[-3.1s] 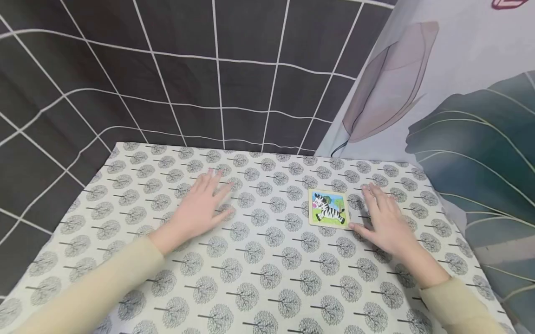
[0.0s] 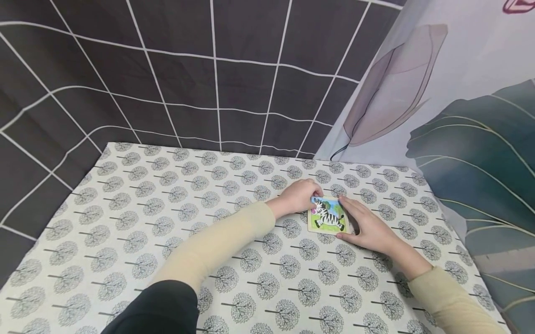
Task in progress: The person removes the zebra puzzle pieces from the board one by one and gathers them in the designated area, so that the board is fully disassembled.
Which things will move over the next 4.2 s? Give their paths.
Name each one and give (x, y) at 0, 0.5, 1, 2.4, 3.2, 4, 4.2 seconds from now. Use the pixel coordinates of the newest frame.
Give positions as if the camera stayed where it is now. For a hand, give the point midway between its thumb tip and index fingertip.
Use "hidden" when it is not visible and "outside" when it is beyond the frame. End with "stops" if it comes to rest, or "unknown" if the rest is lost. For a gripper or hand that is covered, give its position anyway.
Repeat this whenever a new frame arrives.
blue puzzle piece with zebra ears: (317, 201) (316, 200) (264, 192) (228, 193) stops
left hand: (324, 202) (320, 198) (272, 184) (254, 180) (319, 195) (326, 202) (326, 203)

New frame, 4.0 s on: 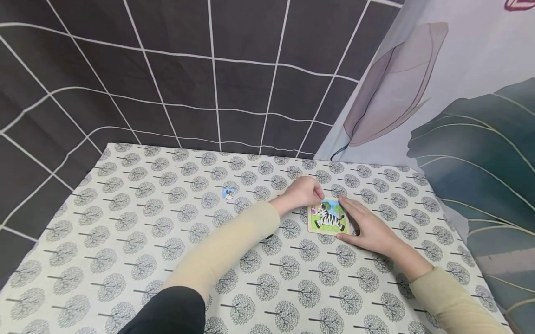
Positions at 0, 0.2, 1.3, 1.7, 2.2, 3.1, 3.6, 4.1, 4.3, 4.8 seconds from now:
blue puzzle piece with dark green tree: (327, 204) (327, 204) (327, 203) (328, 204) (328, 203) (330, 204) (330, 203) (310, 195) (283, 196) (258, 197)
left hand: (326, 202) (326, 203) (329, 203) (331, 202) (331, 203) (331, 208) (332, 208) (313, 200) (285, 200) (259, 200)

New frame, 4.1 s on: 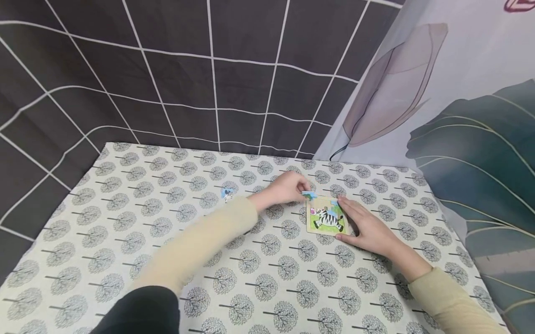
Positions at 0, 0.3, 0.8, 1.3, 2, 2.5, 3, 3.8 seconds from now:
blue puzzle piece with dark green tree: (309, 195) (282, 196) (257, 197) (254, 196) stops
left hand: (312, 200) (284, 200) (258, 200) (254, 198) (262, 189) (306, 188) (333, 196) (337, 203)

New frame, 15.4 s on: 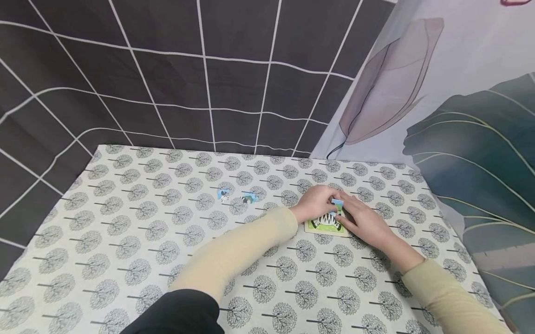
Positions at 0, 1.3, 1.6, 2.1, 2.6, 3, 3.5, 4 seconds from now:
blue puzzle piece with light green bush: (338, 204) (336, 205) (337, 207) (336, 208) (331, 200) (304, 182) (270, 186) (271, 198)
left hand: (344, 208) (343, 211) (344, 212) (344, 213) (342, 206) (313, 188) (279, 193) (277, 205)

